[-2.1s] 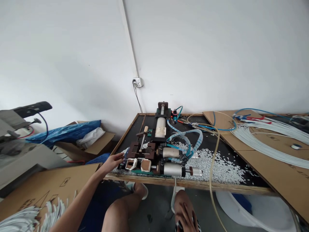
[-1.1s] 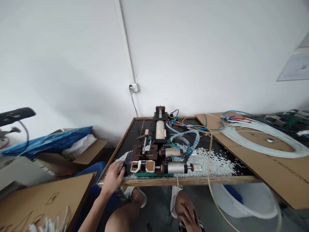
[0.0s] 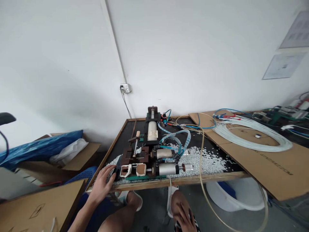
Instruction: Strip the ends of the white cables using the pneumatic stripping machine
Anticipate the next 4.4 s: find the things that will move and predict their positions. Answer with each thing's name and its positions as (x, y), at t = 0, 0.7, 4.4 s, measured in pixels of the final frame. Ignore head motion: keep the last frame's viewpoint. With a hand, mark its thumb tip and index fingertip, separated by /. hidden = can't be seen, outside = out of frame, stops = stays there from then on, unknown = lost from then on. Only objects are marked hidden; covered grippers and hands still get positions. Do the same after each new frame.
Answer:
left hand: (116, 173)/(117, 167) (114, 169)/(118, 170) (107, 207)/(111, 200)
right hand: (180, 229)/(173, 219) (181, 230)/(174, 219) (164, 198)/(166, 208)

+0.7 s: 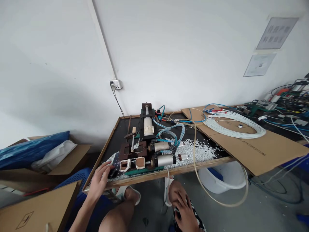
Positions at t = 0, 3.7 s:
left hand: (111, 167)/(114, 168) (108, 203)/(111, 196)
right hand: (179, 214)/(172, 207) (163, 188)/(165, 197)

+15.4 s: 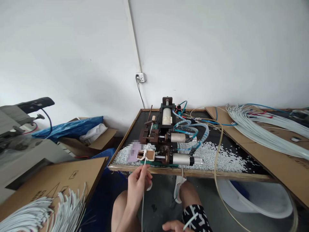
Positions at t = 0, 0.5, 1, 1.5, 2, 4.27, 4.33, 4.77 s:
single white cable: (143, 193) (168, 191) hidden hidden hidden hidden hidden hidden
left hand: (148, 164)/(151, 168) (165, 199)/(169, 197) unknown

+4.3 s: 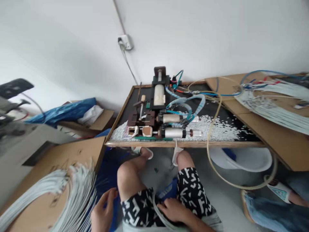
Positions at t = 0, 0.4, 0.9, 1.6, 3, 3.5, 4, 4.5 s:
small bunch of white cables: (160, 215) (153, 211) (122, 207) (122, 176) hidden hidden hidden hidden
left hand: (115, 191)/(116, 190) (132, 195)/(136, 199) (117, 175)/(126, 170) (123, 176)/(131, 174) unknown
right hand: (157, 203)/(162, 214) (143, 194)/(142, 205) (131, 230)/outside (150, 183)/(150, 187) outside outside (143, 230)/outside outside

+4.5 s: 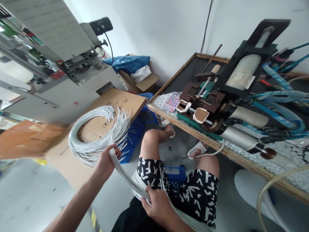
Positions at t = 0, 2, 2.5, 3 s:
thick bunch of white cables: (129, 182) hidden hidden (201, 185)
left hand: (120, 146)/(119, 149) (189, 119)/(187, 130) (186, 117)/(185, 123) (183, 127)/(185, 136)

